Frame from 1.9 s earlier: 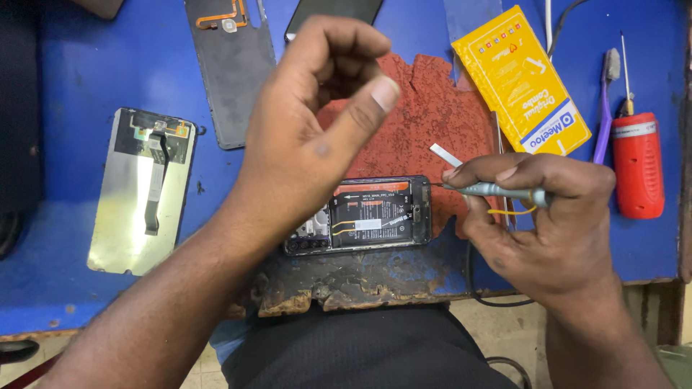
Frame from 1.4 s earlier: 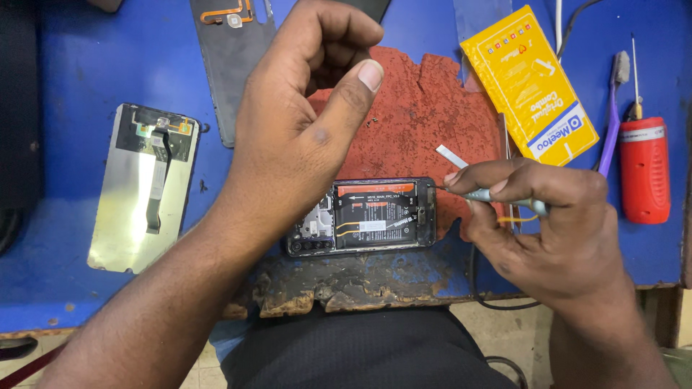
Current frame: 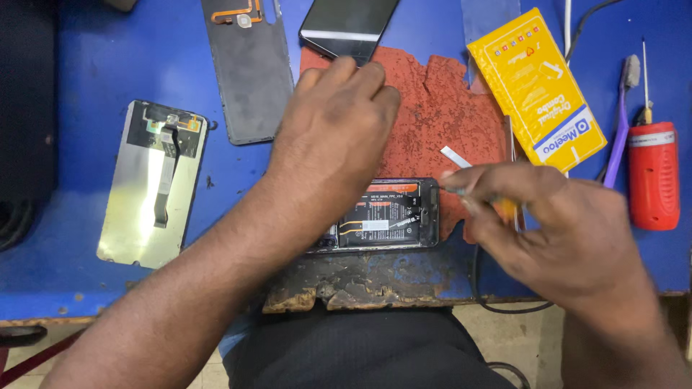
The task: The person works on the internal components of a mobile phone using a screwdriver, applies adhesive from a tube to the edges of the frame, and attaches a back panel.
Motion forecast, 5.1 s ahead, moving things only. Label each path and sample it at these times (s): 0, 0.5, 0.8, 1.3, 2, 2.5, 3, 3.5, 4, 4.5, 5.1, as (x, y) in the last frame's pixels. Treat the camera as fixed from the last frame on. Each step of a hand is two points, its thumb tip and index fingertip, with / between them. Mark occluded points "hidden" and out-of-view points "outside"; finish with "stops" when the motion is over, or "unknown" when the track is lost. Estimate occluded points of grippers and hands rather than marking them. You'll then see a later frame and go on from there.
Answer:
light blue precision screwdriver: (481, 196) (486, 194) (492, 190) (484, 189) (555, 185) (536, 173) (376, 201) (361, 198) (386, 186) (356, 184) (403, 165)
left hand: (374, 126)/(383, 117) (407, 103)/(381, 100) (382, 83)/(385, 88) (405, 118)/(397, 112) (423, 150)/(417, 140) (425, 157)/(408, 142) (257, 3)/(290, 43) (237, 6)/(266, 73) (243, 13)/(271, 70) (229, 9)/(275, 43) (298, 72)/(289, 75)
right hand: (458, 202)/(490, 180) (463, 201)/(487, 185) (463, 191)/(506, 168) (457, 199)/(492, 168) (507, 166)/(524, 159) (489, 162)/(546, 150) (367, 202)/(391, 187) (352, 203)/(370, 185) (370, 197)/(389, 180) (330, 189)/(345, 157) (378, 179)/(405, 137)

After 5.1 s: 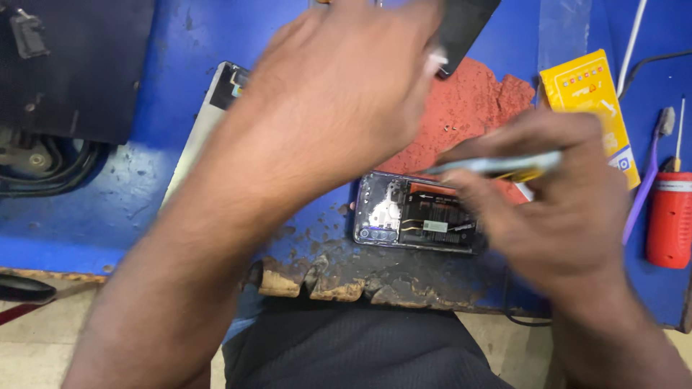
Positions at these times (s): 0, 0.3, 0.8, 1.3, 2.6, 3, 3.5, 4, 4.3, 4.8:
light blue precision screwdriver: (495, 165) (562, 119) (558, 124) (597, 150) (488, 249) (446, 257) (422, 260) (411, 253) (403, 248) (406, 270)
left hand: (429, 54)/(406, 56) (377, 169)/(368, 168) (402, 163)/(387, 161) (474, 162)/(474, 141) (396, 161)/(423, 129) (383, 151)/(394, 147) (382, 148)/(395, 147) (373, 158)/(388, 157) (376, 161)/(390, 160) (384, 154)/(394, 154)
right hand: (457, 177)/(511, 138) (528, 127)/(608, 106) (526, 130)/(595, 114) (566, 150)/(645, 133) (460, 254)/(519, 239) (425, 263)/(470, 259) (414, 274)/(443, 266) (394, 260)/(424, 247) (388, 259)/(431, 240) (400, 293)/(413, 282)

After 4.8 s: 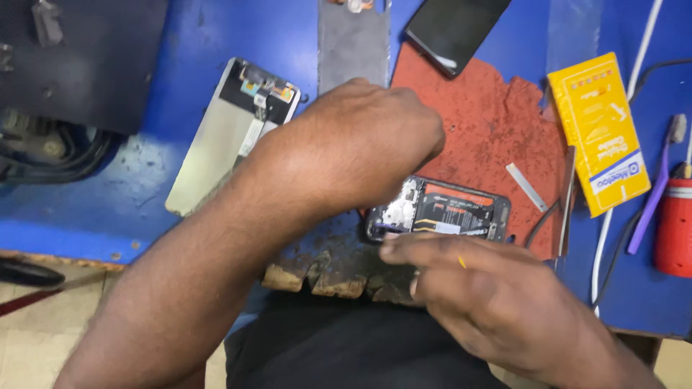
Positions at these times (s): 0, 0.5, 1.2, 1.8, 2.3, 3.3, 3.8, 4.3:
light blue precision screwdriver: (417, 270) (416, 256) (500, 37) (626, 122) (626, 143) (451, 226) (425, 225) (415, 215)
left hand: (395, 155)/(406, 155) (396, 151)/(405, 154) (385, 42)/(392, 14) (495, 130)/(487, 104) (489, 137)/(474, 110) (452, 59)/(436, 7) (452, 49)/(430, 6) (440, 4)/outside
right hand: (410, 293)/(426, 282) (413, 275)/(436, 262) (477, 56)/(527, 14) (587, 128)/(675, 98) (570, 127)/(587, 128) (434, 230)/(477, 220) (431, 257)/(443, 243) (406, 228)/(436, 216)

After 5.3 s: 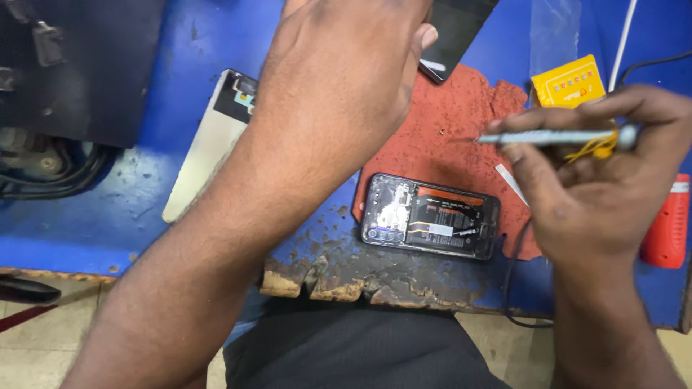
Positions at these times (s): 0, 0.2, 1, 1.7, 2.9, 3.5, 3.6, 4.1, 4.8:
light blue precision screwdriver: (549, 137) (539, 136) (612, 155) (592, 171) (429, 246) (424, 234) (420, 246) (421, 246) (539, 123)
left hand: (430, 35)/outside (434, 45)/(427, 21) (476, 154)/(469, 129) (504, 171)/(479, 122) (454, 29)/(422, 29) (455, 41)/(428, 23) (454, 38)/(429, 18) (455, 46)/(432, 18) (453, 61)/(442, 49)
right hand: (515, 146)/(578, 126) (513, 141)/(576, 126) (572, 146)/(648, 128) (539, 172)/(588, 144) (427, 259)/(457, 241) (407, 250)/(448, 230) (419, 265)/(445, 255) (411, 258)/(439, 246) (511, 132)/(580, 114)

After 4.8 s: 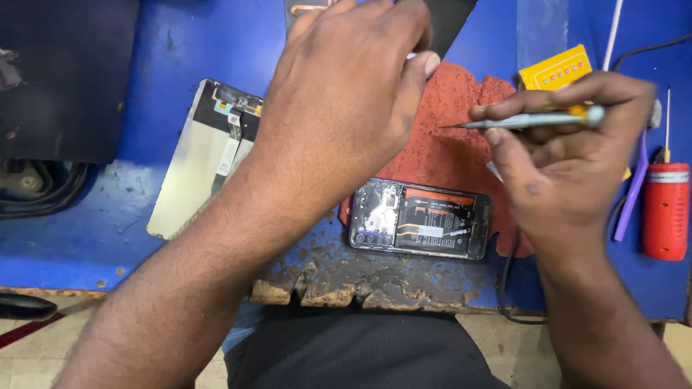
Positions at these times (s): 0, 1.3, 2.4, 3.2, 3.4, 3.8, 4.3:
light blue precision screwdriver: (528, 120) (622, 148) (632, 233) (585, 267) (556, 261) (573, 275) (567, 273)
left hand: (430, 63)/(418, 51) (481, 154)/(467, 139) (457, 214)/(473, 176) (452, 217)/(465, 174) (451, 214)/(465, 173) (454, 212)/(463, 178) (451, 218)/(461, 182)
right hand: (501, 129)/(569, 110) (563, 146)/(629, 130) (564, 242)/(638, 222) (521, 278)/(574, 278) (505, 280)/(564, 262) (526, 297)/(565, 301) (506, 279)/(549, 275)

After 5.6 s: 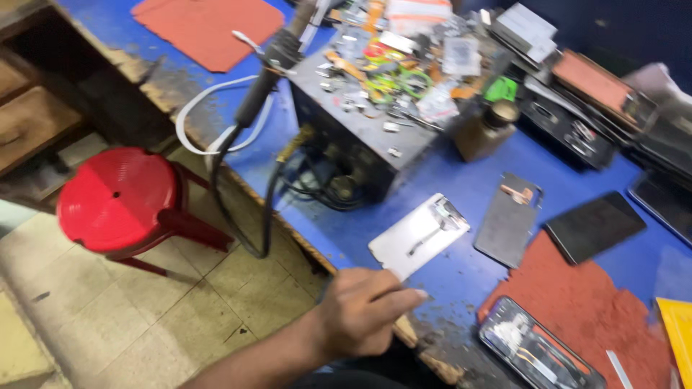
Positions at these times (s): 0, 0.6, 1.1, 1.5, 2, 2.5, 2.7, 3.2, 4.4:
blue adhesive tube: hidden outside (108, 247) (399, 276) outside outside outside outside outside
left hand: (400, 304)/(419, 295) (249, 209)/(252, 197) (102, 252)/(90, 247) (391, 270)/(400, 266) outside outside outside outside outside
right hand: (559, 302)/(572, 300) (416, 229)/(422, 221) (440, 249)/(443, 236) outside/(590, 384) outside outside outside outside outside

